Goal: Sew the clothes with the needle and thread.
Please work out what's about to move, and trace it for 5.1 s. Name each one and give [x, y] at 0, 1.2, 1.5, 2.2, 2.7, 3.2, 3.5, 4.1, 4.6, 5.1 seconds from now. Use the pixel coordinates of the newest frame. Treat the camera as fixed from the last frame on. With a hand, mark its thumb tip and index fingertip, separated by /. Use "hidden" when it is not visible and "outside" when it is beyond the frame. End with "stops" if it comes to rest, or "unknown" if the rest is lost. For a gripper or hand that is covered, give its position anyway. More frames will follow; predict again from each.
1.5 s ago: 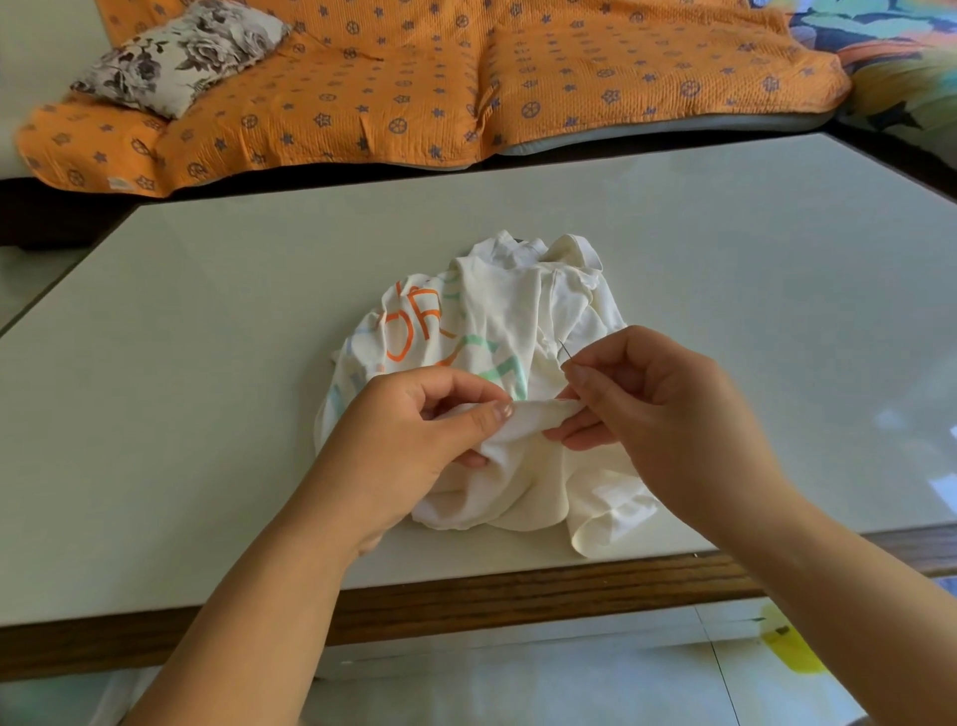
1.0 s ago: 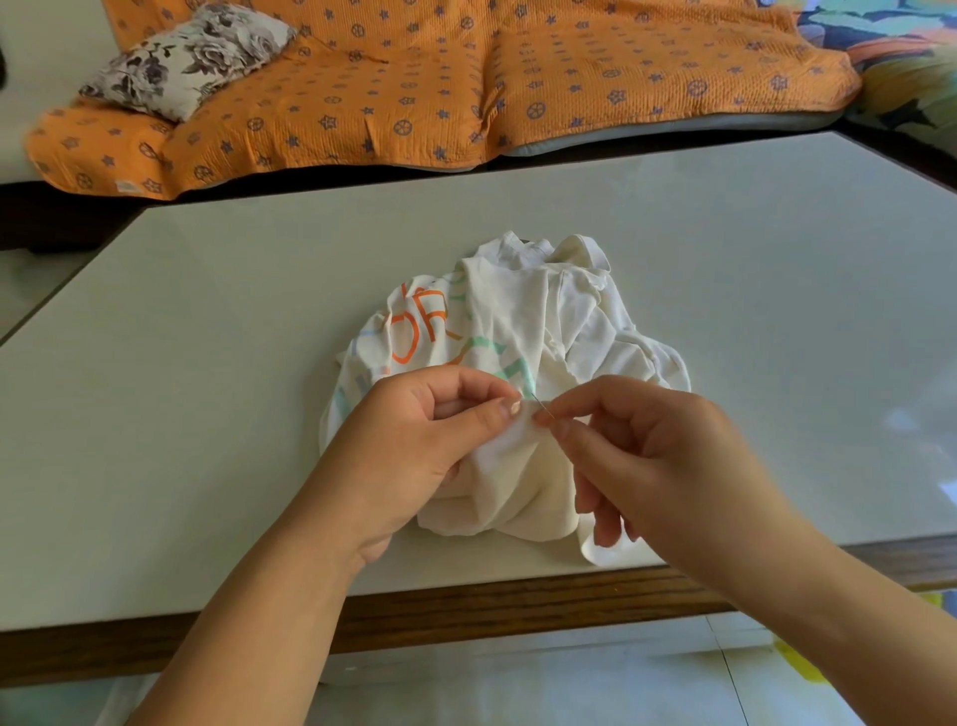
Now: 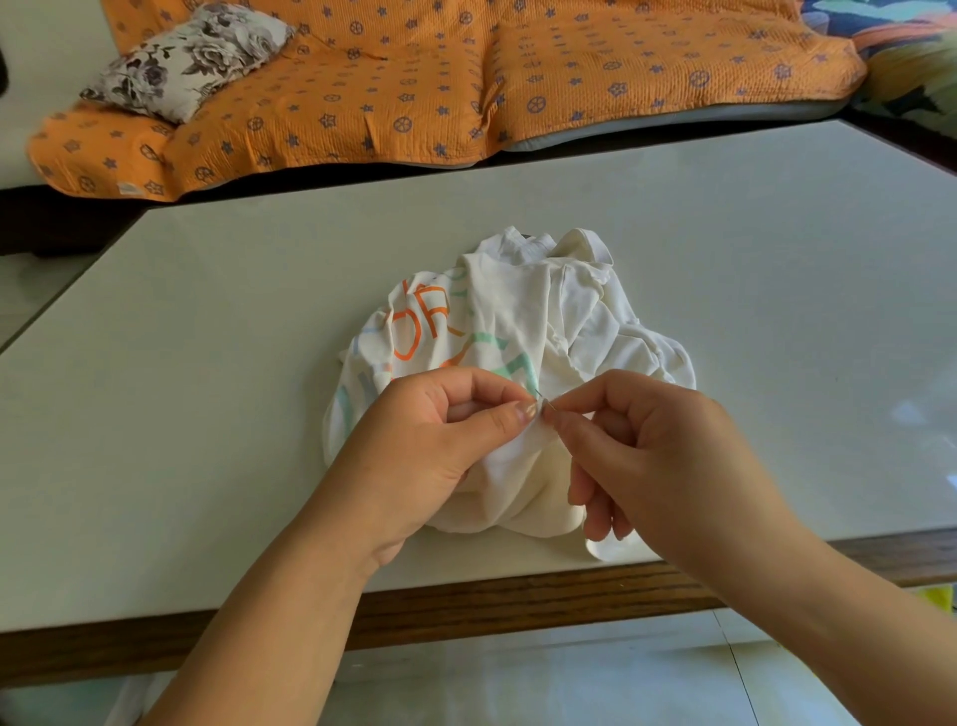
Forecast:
white T-shirt with colorful lettering: [508, 380] [508, 387] [512, 390] [520, 397] [518, 388] stops
sewing needle with white thread: [541, 403] [627, 333] [683, 289] [724, 291] [570, 395] [553, 420] [555, 430] [553, 422] [550, 416] [529, 433]
left hand: [538, 408]/[543, 412] [565, 421]/[569, 421] [554, 433]/[568, 425] [530, 452]/[555, 452] [546, 431]/[559, 422] [524, 414]/[544, 413] [525, 416]/[545, 416] [543, 425]/[558, 424] [550, 429]/[556, 434] [552, 427]/[549, 437]
right hand: [557, 414]/[548, 434] [621, 334]/[601, 350] [676, 291]/[678, 287] [738, 302]/[723, 308] [581, 403]/[572, 410] [593, 433]/[560, 430] [586, 437]/[556, 439] [577, 429]/[561, 438] [570, 420]/[554, 419] [547, 429]/[536, 426]

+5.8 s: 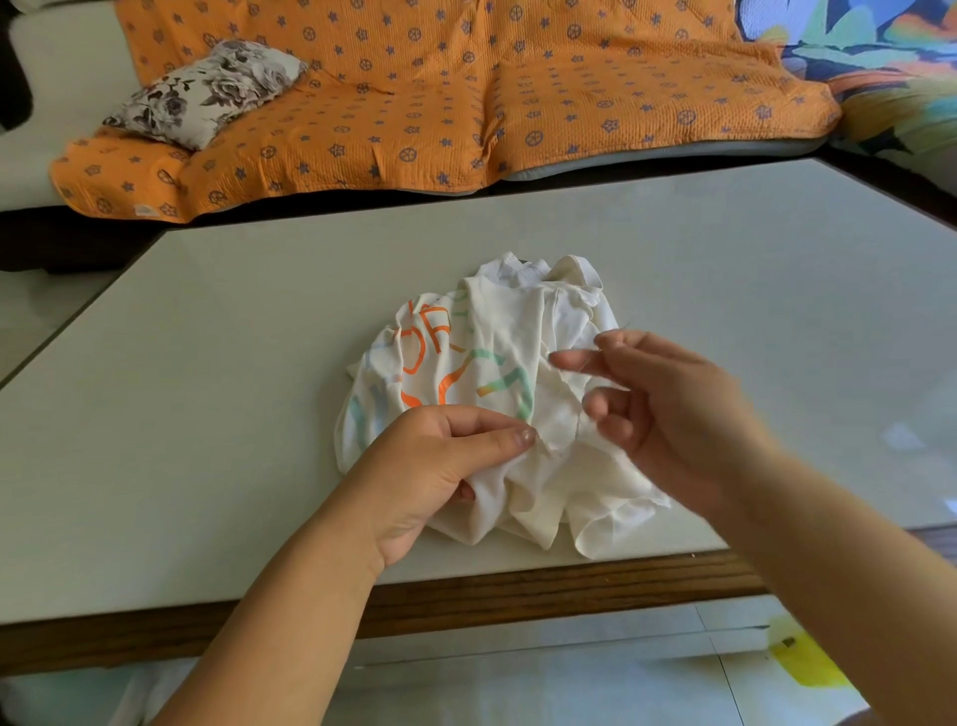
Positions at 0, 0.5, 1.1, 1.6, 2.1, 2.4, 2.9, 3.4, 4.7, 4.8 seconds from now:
sewing needle with white thread: [606, 338] [694, 287] [580, 375] [549, 422] [532, 445] [533, 446] [529, 433] [531, 432] [624, 315] [641, 306]
left hand: [533, 448]/[539, 444] [518, 472]/[532, 466] [536, 447]/[541, 436] [509, 443]/[523, 438] [511, 439]/[524, 428] [510, 442]/[524, 435] [528, 457]/[528, 445] [533, 447]/[535, 441] [532, 455]/[536, 447] [526, 457]/[535, 448]
right hand: [611, 343]/[606, 345] [691, 299]/[685, 302] [595, 376]/[587, 390] [560, 431]/[533, 428] [562, 457]/[531, 461] [562, 457]/[534, 459] [544, 443]/[533, 452] [550, 434]/[515, 424] [617, 321]/[600, 324] [635, 311]/[625, 311]

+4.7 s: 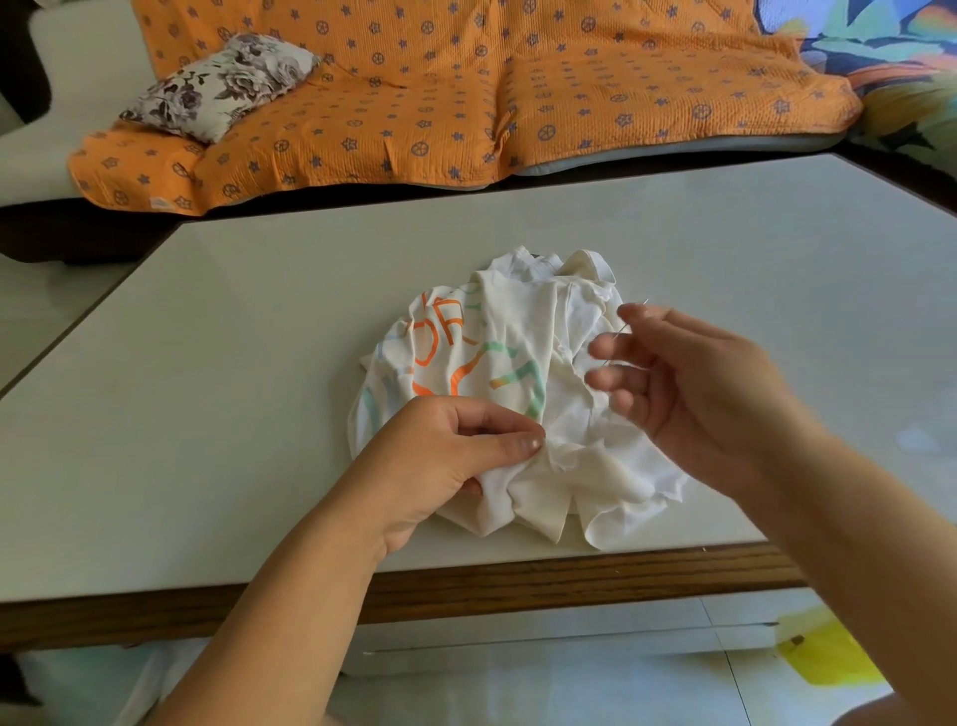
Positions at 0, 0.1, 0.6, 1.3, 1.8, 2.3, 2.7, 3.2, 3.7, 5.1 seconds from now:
sewing needle with white thread: [640, 307] [657, 298] [715, 275] [733, 287] [581, 390] [572, 390] [583, 399] [555, 399] [547, 419] [547, 419]
left hand: [546, 445]/[550, 437] [540, 447]/[548, 438] [537, 451]/[548, 427] [509, 450]/[520, 428] [547, 418]/[551, 394] [534, 426]/[541, 414] [528, 434]/[539, 400] [543, 434]/[544, 399] [540, 422]/[543, 389] [547, 437]/[539, 390]
right hand: [632, 313]/[615, 316] [651, 303]/[641, 303] [722, 278]/[709, 281] [736, 294]/[718, 296] [587, 396]/[580, 415] [582, 395]/[564, 408] [592, 400]/[562, 405] [580, 406]/[549, 406] [583, 427]/[549, 426] [562, 422]/[545, 429]

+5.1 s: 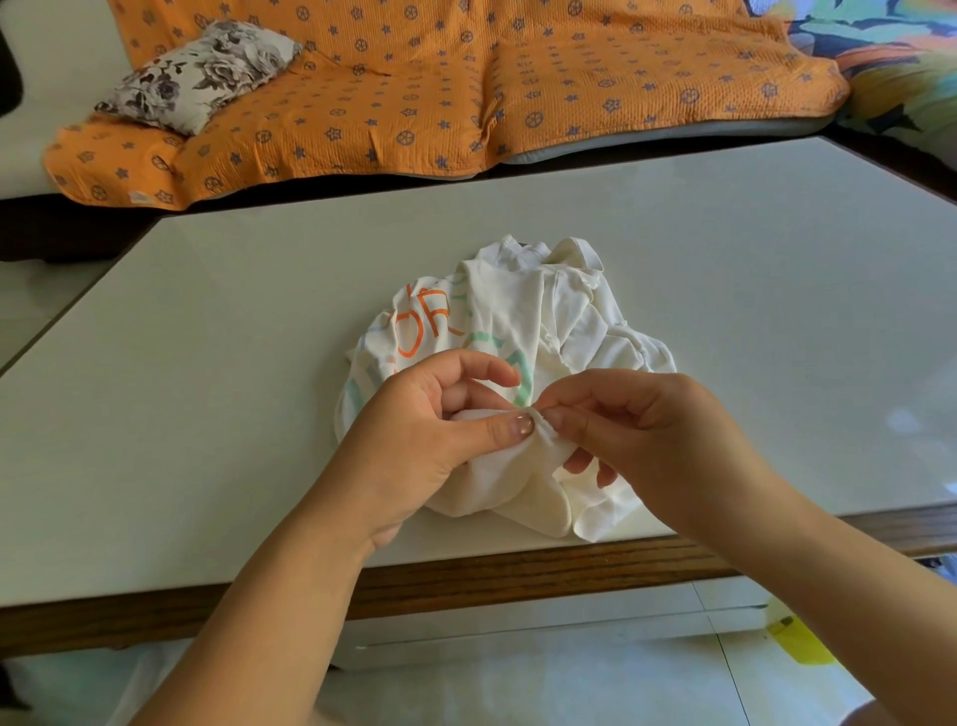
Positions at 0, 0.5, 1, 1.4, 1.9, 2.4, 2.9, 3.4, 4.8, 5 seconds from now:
sewing needle with white thread: [531, 409] [535, 393] [703, 264] [724, 255] [526, 409] [555, 378] [527, 415] [529, 414] [678, 256] [701, 239]
left hand: [531, 428]/[523, 380] [538, 421]/[522, 387] [519, 421]/[523, 392] [508, 428]/[504, 382] [516, 405]/[512, 368] [510, 414]/[514, 408] [512, 404]/[518, 396] [513, 410]/[522, 401] [538, 428]/[553, 422] [534, 431]/[548, 426]
right hand: [547, 412]/[529, 419] [554, 387]/[531, 392] [686, 285]/[676, 278] [733, 271]/[713, 270] [528, 419]/[523, 439] [564, 401]/[548, 413] [553, 427]/[524, 430] [551, 422]/[529, 432] [676, 267]/[658, 263] [697, 251]/[679, 249]

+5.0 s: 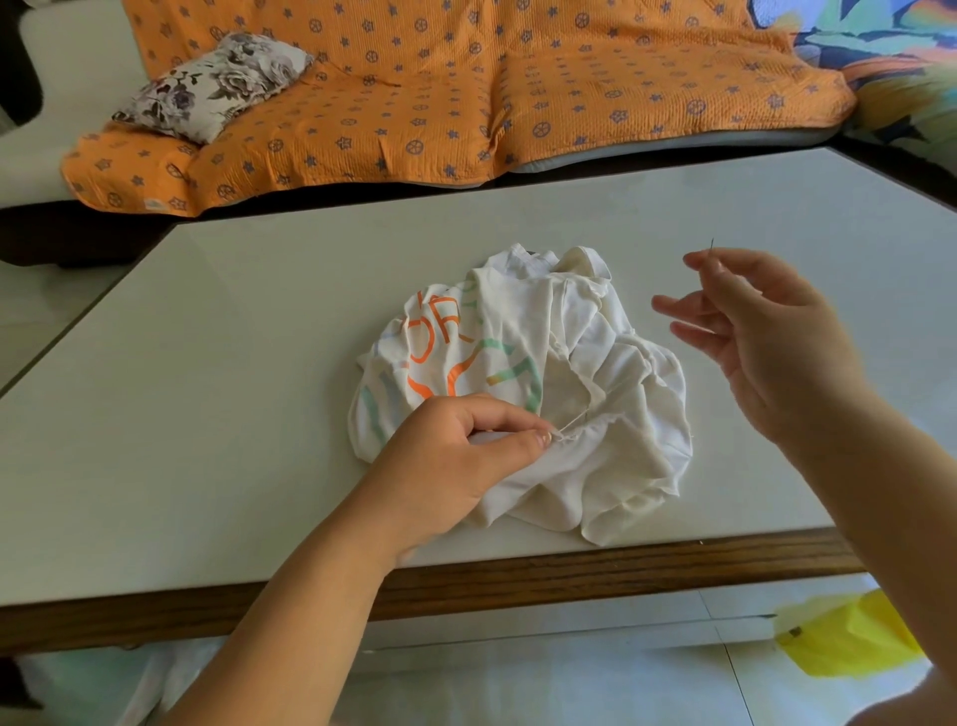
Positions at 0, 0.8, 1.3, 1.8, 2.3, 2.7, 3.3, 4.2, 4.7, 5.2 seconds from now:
sewing needle with white thread: [710, 250] [583, 374] [552, 431] [551, 431] [551, 431] [545, 432] [542, 428] [552, 393] [696, 289] [783, 241]
left hand: [545, 437]/[560, 432] [543, 437]/[556, 435] [533, 420]/[547, 422] [537, 422]/[548, 423] [539, 422]/[550, 424] [542, 428]/[552, 427] [543, 432]/[551, 427] [538, 428]/[549, 428] [530, 416]/[543, 416] [508, 415]/[520, 416]
right hand: [706, 261]/[688, 260] [587, 381]/[569, 395] [575, 432]/[554, 438] [573, 431]/[555, 438] [569, 433]/[551, 443] [561, 446]/[547, 454] [549, 447]/[540, 438] [571, 383]/[571, 395] [674, 309]/[672, 306] [782, 259]/[778, 261]

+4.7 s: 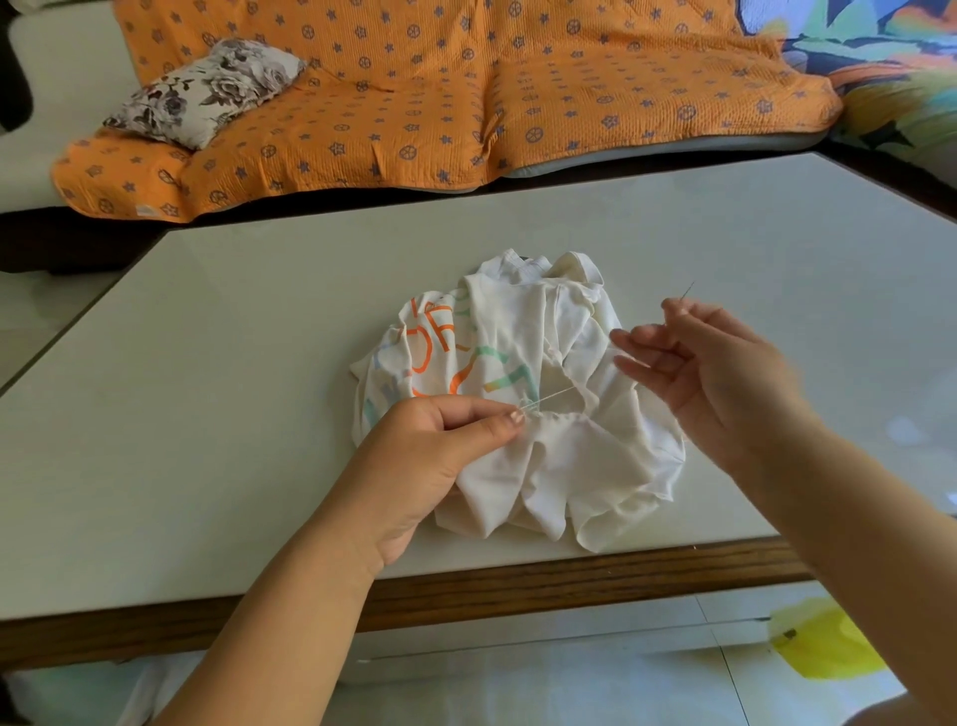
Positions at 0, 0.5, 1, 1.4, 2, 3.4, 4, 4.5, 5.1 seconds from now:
sewing needle with white thread: [686, 295] [771, 248] [555, 401] [578, 374] [545, 425] [569, 412] [695, 273] [706, 297] [553, 397]
left hand: [522, 424]/[535, 423] [501, 423]/[512, 423] [531, 413]/[541, 407] [521, 416]/[531, 412] [525, 411]/[541, 403] [553, 433]/[569, 424] [552, 441]/[561, 432] [538, 443]/[548, 436] [544, 434]/[555, 431]
right hand: [665, 315]/[662, 312] [770, 265]/[766, 268] [561, 408]/[557, 425] [583, 398]/[581, 408] [570, 437]/[545, 440] [574, 390]/[570, 405] [684, 286]/[677, 290] [714, 303]/[699, 306] [567, 404]/[556, 412]

